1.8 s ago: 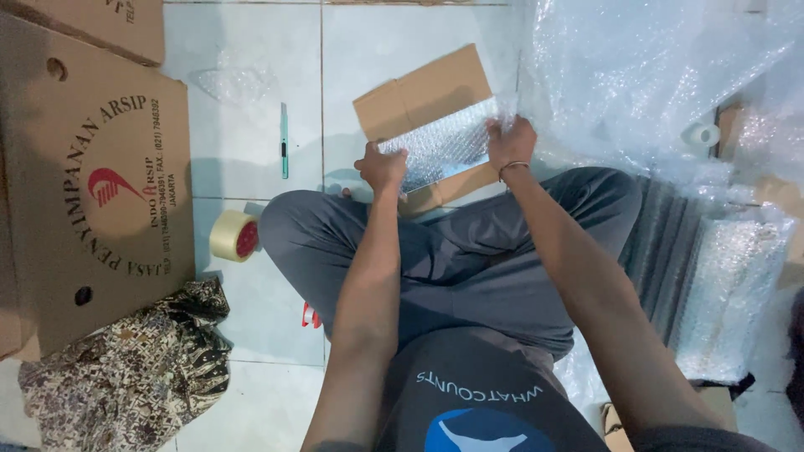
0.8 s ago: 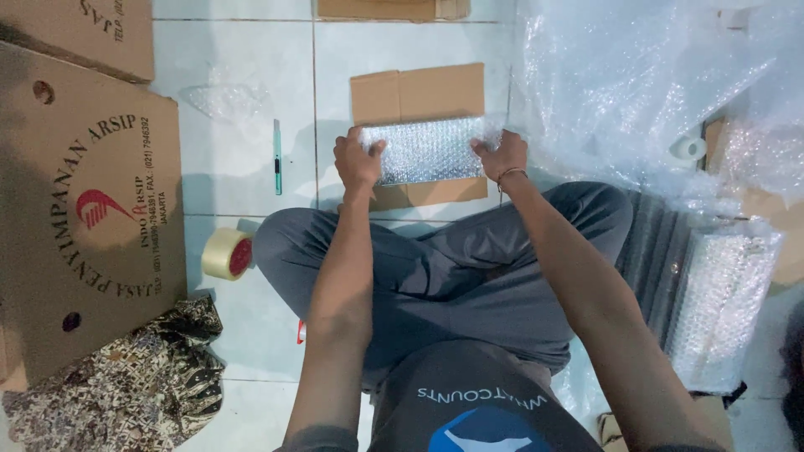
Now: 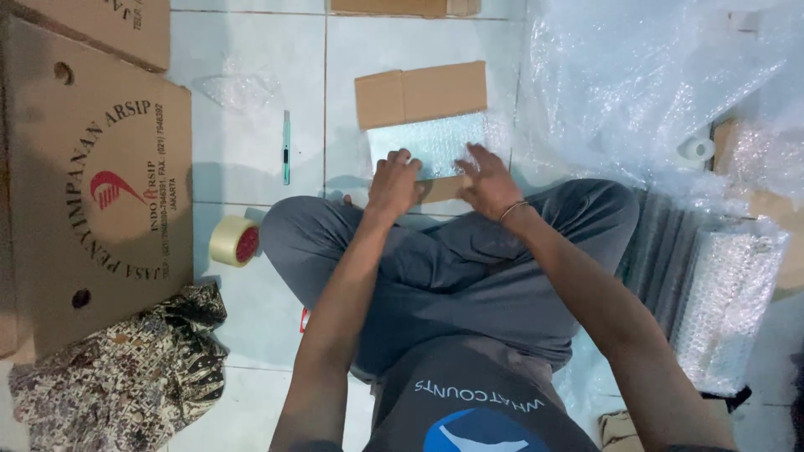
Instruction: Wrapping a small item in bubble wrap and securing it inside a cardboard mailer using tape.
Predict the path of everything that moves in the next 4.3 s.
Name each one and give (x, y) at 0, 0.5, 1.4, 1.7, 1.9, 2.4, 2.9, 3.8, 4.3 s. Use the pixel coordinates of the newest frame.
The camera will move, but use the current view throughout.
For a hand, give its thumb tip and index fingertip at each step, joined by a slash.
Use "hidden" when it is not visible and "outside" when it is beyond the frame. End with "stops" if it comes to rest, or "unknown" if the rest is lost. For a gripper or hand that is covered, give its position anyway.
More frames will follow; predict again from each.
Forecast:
bubble-wrapped flat item: (430, 146) (430, 146) (433, 133) (424, 129) (426, 132) (431, 140) (433, 153) (433, 153) (433, 162)
brown cardboard mailer sheet: (423, 131) (425, 134) (427, 121) (423, 119) (424, 121) (429, 133) (429, 142) (436, 149) (434, 163)
left hand: (419, 187)/(418, 169) (395, 201)/(413, 175) (394, 161)/(400, 144) (392, 158)/(392, 138) (385, 153)/(392, 128) (384, 159)/(405, 124) (392, 153)/(412, 107) (392, 156)/(419, 97) (393, 161)/(403, 140)
right hand: (461, 190)/(458, 159) (465, 198)/(452, 170) (455, 149)/(456, 137) (462, 145)/(456, 107) (465, 148)/(449, 108) (465, 154)/(457, 120) (472, 149)/(445, 88) (472, 171)/(459, 96) (467, 166)/(457, 143)

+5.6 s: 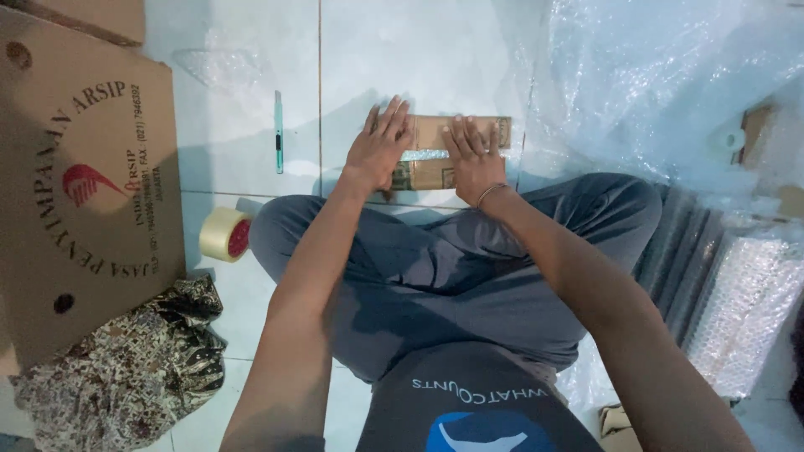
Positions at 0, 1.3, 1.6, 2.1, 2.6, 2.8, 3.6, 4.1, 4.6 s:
brown cardboard mailer sheet: (437, 152) (438, 154) (435, 151) (445, 141) (433, 130) (434, 132) (436, 150) (426, 154) (427, 152)
red tape dispenser: hidden hidden hidden (292, 310) (292, 310) (300, 304) (436, 125) (449, 143) (452, 143)
left hand: (382, 173)/(406, 130) (397, 173)/(407, 145) (399, 153)/(406, 141) (406, 142)/(410, 128) (238, 268)/(221, 258) (322, 325)/(293, 295) (449, 138)/(426, 128) (454, 158)/(433, 137) (458, 158)/(442, 133)
right hand: (457, 173)/(445, 127) (439, 179)/(440, 142) (443, 173)/(439, 139) (437, 159)/(447, 138) (437, 145)/(443, 129) (437, 148)/(442, 131) (452, 156)/(452, 150) (478, 137)/(467, 126) (471, 148)/(469, 135)

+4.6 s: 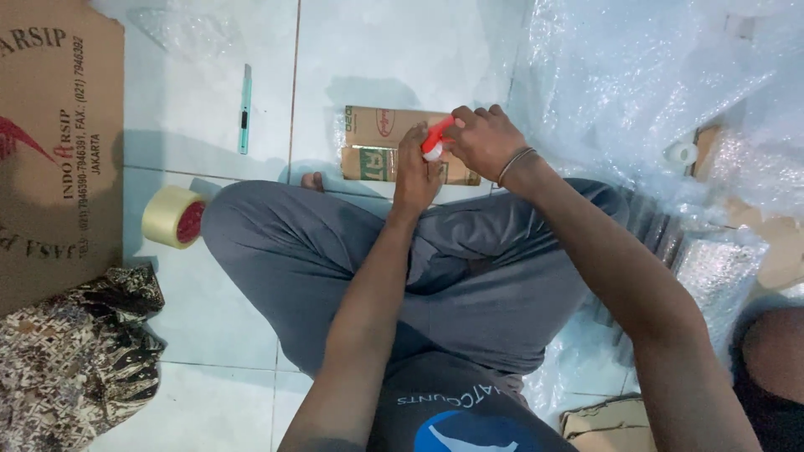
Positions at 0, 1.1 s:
right hand: (453, 146)/(451, 133) (544, 102)/(544, 95)

